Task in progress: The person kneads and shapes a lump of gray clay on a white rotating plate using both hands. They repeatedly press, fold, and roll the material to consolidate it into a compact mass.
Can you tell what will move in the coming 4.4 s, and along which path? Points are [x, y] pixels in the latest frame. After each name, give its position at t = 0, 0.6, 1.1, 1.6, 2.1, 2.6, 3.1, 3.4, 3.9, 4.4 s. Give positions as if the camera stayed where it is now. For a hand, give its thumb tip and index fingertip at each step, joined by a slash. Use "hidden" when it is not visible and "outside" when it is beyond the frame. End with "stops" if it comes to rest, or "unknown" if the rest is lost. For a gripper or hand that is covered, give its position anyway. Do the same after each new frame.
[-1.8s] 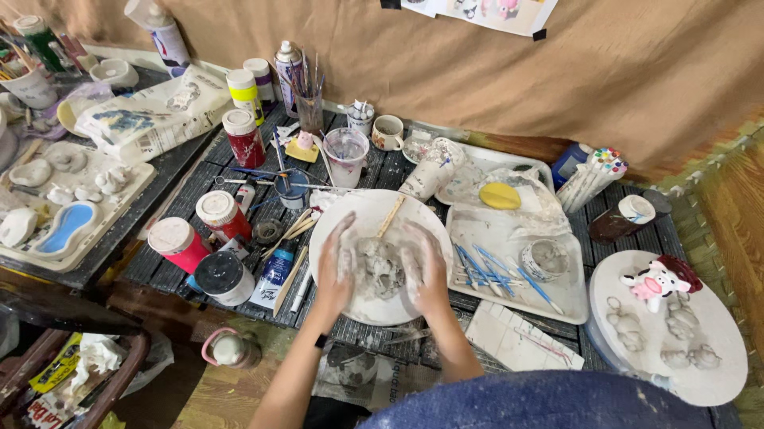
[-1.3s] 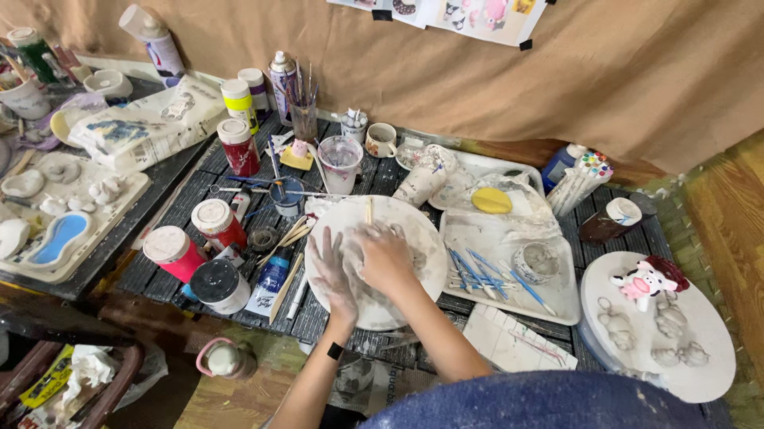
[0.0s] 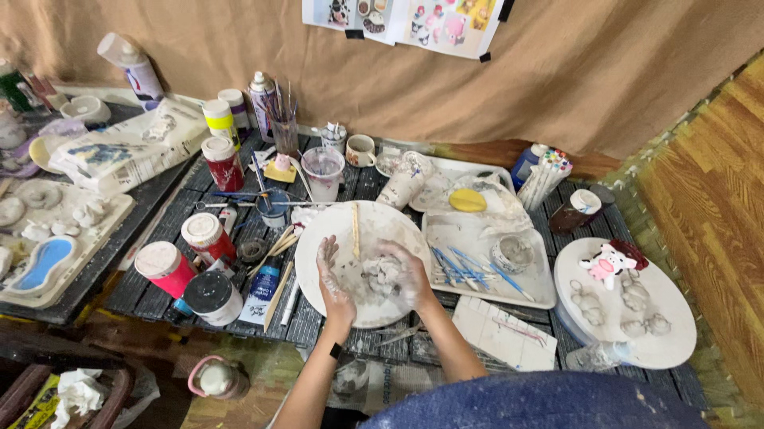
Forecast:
lump of gray clay: [384, 274] [367, 268] [372, 271] [381, 273] [384, 279] [376, 270] [380, 280] [380, 269] [370, 267] [354, 279]
left hand: [328, 270]/[324, 238] [320, 274]/[322, 243] [324, 274]/[329, 245] [330, 265]/[330, 245] [315, 265]/[327, 246] [323, 266]/[340, 249] [357, 280]/[355, 252] [406, 281]/[386, 261] [376, 262]/[369, 254] [345, 294]/[328, 264]
right hand: [398, 270]/[378, 245] [351, 267]/[368, 260] [370, 260]/[370, 258] [375, 249]/[379, 265] [397, 262]/[384, 245] [370, 255]/[371, 257] [426, 245]/[410, 239] [377, 255]/[373, 261] [379, 262]/[379, 265] [356, 306]/[365, 266]

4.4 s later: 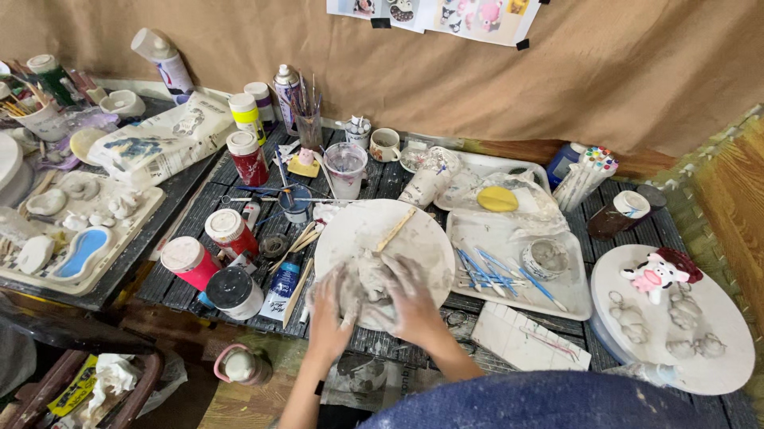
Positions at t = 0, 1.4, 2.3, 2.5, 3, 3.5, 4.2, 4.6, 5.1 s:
lump of gray clay: [368, 281] [382, 266] [380, 269] [380, 268] [384, 261] [384, 259] [363, 261] [375, 277] [393, 303]
left hand: [359, 296]/[342, 263] [377, 291]/[364, 266] [380, 299]/[359, 266] [380, 294]/[349, 248] [398, 280]/[376, 232] [391, 268]/[383, 247] [333, 264]/[318, 244] [330, 275]/[326, 248] [333, 273]/[327, 249]
right hand: [370, 308]/[379, 268] [390, 289]/[401, 250] [425, 288]/[421, 259] [416, 276]/[425, 260] [412, 257]/[414, 245] [394, 239]/[394, 246] [349, 275]/[355, 242] [364, 281]/[368, 261] [374, 316]/[387, 301]

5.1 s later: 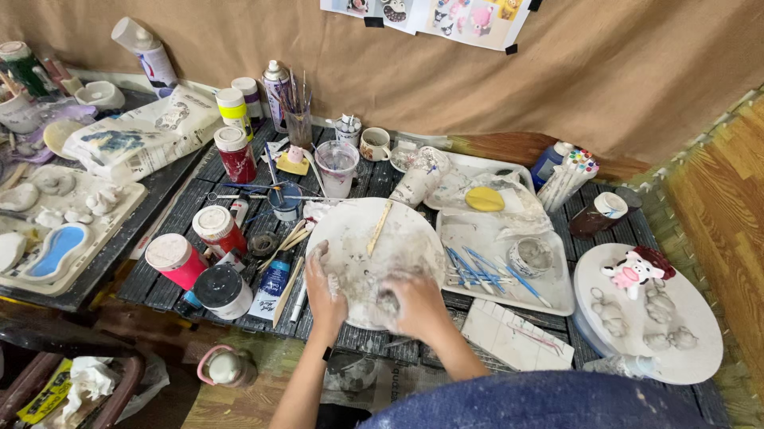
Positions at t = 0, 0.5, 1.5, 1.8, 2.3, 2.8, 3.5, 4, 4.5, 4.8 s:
lump of gray clay: [389, 298] [384, 266] [394, 278] [374, 278] [347, 267] [354, 259] [340, 260] [367, 283] [378, 287] [383, 287]
left hand: [331, 268]/[324, 244] [354, 269]/[340, 246] [402, 286]/[389, 268] [368, 284]/[344, 232] [340, 263]/[338, 247] [332, 256]/[329, 239] [301, 246]/[326, 239] [321, 270]/[343, 257] [302, 300]/[292, 287] [290, 301]/[280, 301]
right hand: [371, 311]/[383, 297] [383, 237]/[395, 224] [424, 253]/[412, 253] [392, 259]/[378, 251] [344, 253]/[348, 250] [387, 226]/[371, 215] [393, 271]/[392, 254] [401, 277]/[396, 263] [363, 299]/[379, 260] [369, 297]/[382, 260]

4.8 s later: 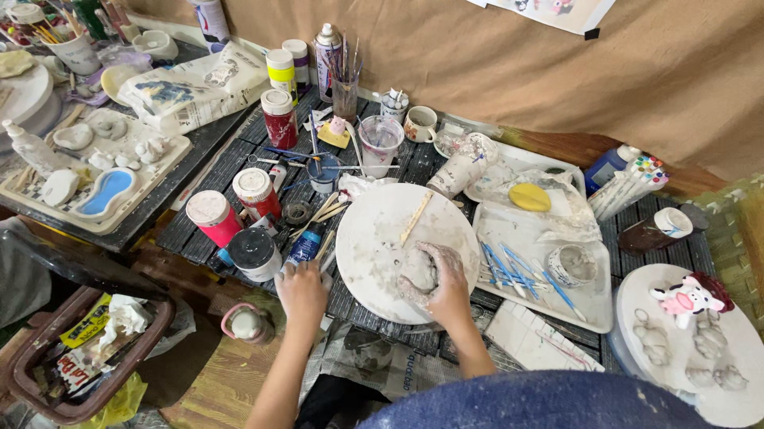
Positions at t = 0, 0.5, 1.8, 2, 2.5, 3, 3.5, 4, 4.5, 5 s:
lump of gray clay: [418, 274] [419, 273] [414, 265] [413, 267] [419, 275] [422, 274] [418, 269] [419, 280] [428, 287] [423, 267]
left hand: [322, 272]/[312, 270] [334, 267]/[321, 265] [391, 241]/[404, 225] [355, 243]/[397, 224] [341, 254]/[409, 224] [369, 269]/[418, 237] [311, 266]/[368, 226] [301, 271]/[377, 224] [312, 280]/[386, 223] [353, 300]/[388, 217]
right hand: [402, 282]/[421, 247] [404, 283]/[421, 247] [423, 253]/[416, 243] [415, 242]/[429, 218] [431, 266]/[431, 246] [435, 275]/[439, 264] [396, 289]/[427, 245] [412, 287]/[416, 263] [414, 283]/[423, 270] [410, 296]/[408, 274]

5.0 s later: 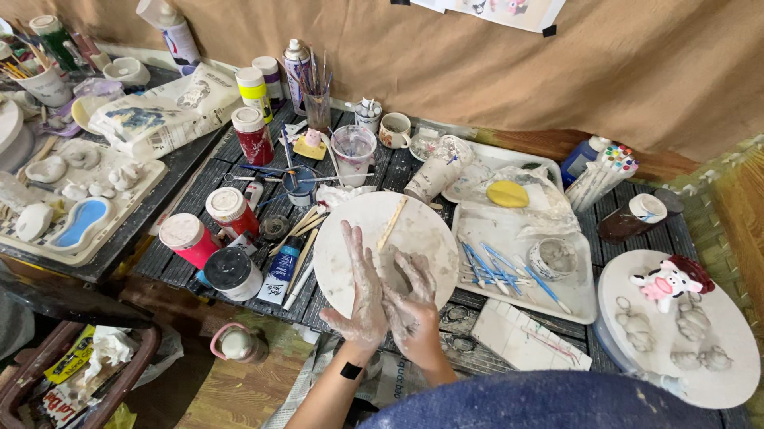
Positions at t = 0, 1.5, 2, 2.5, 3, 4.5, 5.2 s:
lump of gray clay: [394, 274] [396, 279] [399, 270] [398, 281] [385, 274] [368, 261] [391, 286]
left hand: [319, 315]/[355, 227] [413, 290]/[403, 250] [412, 278]/[400, 252] [416, 289]/[417, 267] [360, 281]/[371, 245] [356, 275]/[341, 242] [402, 294]/[398, 280]
right hand: [387, 304]/[383, 282] [494, 266]/[482, 229] [469, 253]/[460, 236] [443, 263]/[460, 238] [412, 266]/[388, 240] [430, 271]/[439, 246] [404, 291]/[426, 254]

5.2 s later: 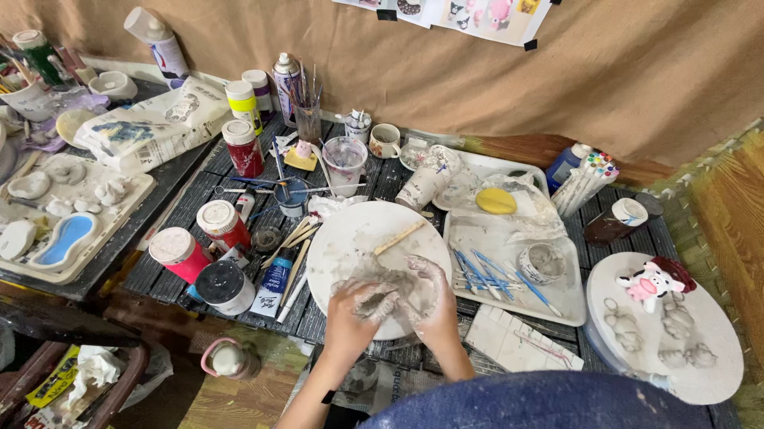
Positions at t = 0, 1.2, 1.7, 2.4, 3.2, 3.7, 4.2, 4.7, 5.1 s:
lump of gray clay: [384, 293] [390, 290] [395, 286] [389, 278] [404, 268] [397, 285] [382, 282] [382, 286] [347, 283]
left hand: [395, 301]/[391, 287] [394, 313]/[374, 265] [412, 301]/[404, 262] [412, 273]/[403, 222] [399, 268]/[410, 244] [404, 297]/[389, 260] [385, 288]/[377, 256] [358, 285]/[342, 238] [315, 279]/[309, 251]
right hand: [397, 298]/[418, 261] [476, 268]/[435, 249] [486, 261]/[424, 232] [409, 282]/[411, 262] [402, 274]/[418, 245] [406, 286]/[405, 260] [388, 303]/[392, 262] [410, 286]/[428, 233] [337, 281]/[347, 267]

